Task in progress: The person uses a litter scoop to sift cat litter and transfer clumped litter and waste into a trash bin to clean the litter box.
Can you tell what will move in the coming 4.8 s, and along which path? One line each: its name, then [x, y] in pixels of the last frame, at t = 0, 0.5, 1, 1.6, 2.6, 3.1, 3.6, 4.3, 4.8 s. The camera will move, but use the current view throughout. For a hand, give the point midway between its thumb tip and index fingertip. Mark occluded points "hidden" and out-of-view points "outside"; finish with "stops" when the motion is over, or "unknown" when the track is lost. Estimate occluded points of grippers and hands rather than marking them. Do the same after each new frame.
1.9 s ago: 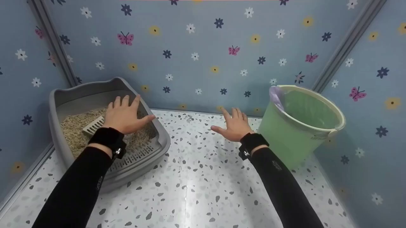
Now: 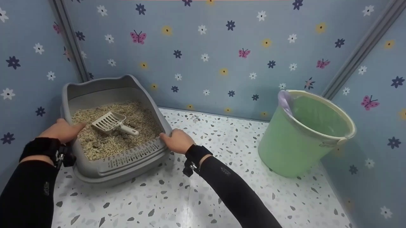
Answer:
gray plastic litter box: [115, 129] [116, 128] [126, 130] [143, 133] [163, 135] [164, 136] [168, 137] [174, 140] [175, 142]
right hand: [162, 135] [163, 136] [169, 141] [184, 149] [199, 146] [198, 144] [201, 150] [206, 157] [207, 158]

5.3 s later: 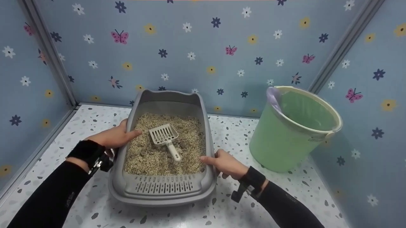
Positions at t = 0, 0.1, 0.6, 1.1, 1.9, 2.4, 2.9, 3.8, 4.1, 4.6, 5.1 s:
beige slotted litter scoop: [165, 138] [165, 138] [165, 138] [165, 136] [162, 135] [170, 133] [187, 151] [185, 160] [180, 159] stops
left hand: [131, 122] [130, 122] [121, 125] [122, 133] stops
right hand: [200, 160] [200, 159] [203, 143] [173, 149] [174, 142] [185, 130] [198, 134] [190, 144] stops

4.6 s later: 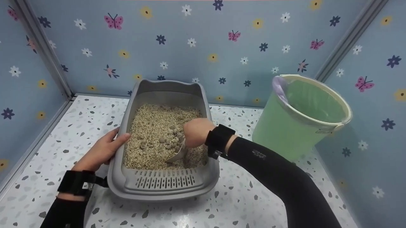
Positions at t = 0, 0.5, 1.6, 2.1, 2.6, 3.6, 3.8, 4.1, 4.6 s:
beige slotted litter scoop: [178, 153] [179, 154] [167, 146] [160, 144] [151, 143] [146, 139] stops
right hand: [188, 136] [189, 137] [177, 140] [168, 139] [161, 140] stops

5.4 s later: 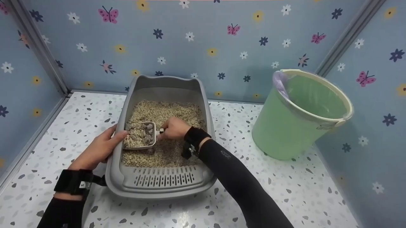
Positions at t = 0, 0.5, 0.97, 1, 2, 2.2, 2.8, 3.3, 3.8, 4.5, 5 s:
beige slotted litter scoop: [141, 135] [141, 134] [142, 133] [142, 134] [142, 130] [144, 125] [154, 116] [158, 113] [164, 110] [168, 106] [170, 105]
right hand: [158, 134] [159, 133] [158, 133] [158, 132] [159, 130] [161, 128] [170, 123] [175, 120] [181, 119] [182, 117] [184, 116]

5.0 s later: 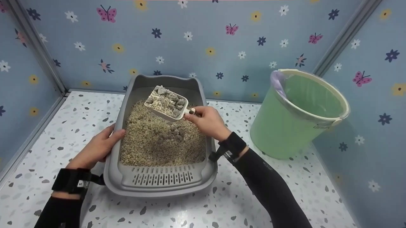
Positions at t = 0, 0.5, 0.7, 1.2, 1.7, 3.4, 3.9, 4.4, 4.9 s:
beige slotted litter scoop: [168, 104] [168, 106] [169, 106] [176, 111] [188, 120] [183, 131] [173, 136] [178, 132] [184, 129]
right hand: [182, 115] [184, 116] [185, 116] [195, 117] [204, 122] [197, 132] [194, 135] [198, 134] [196, 130]

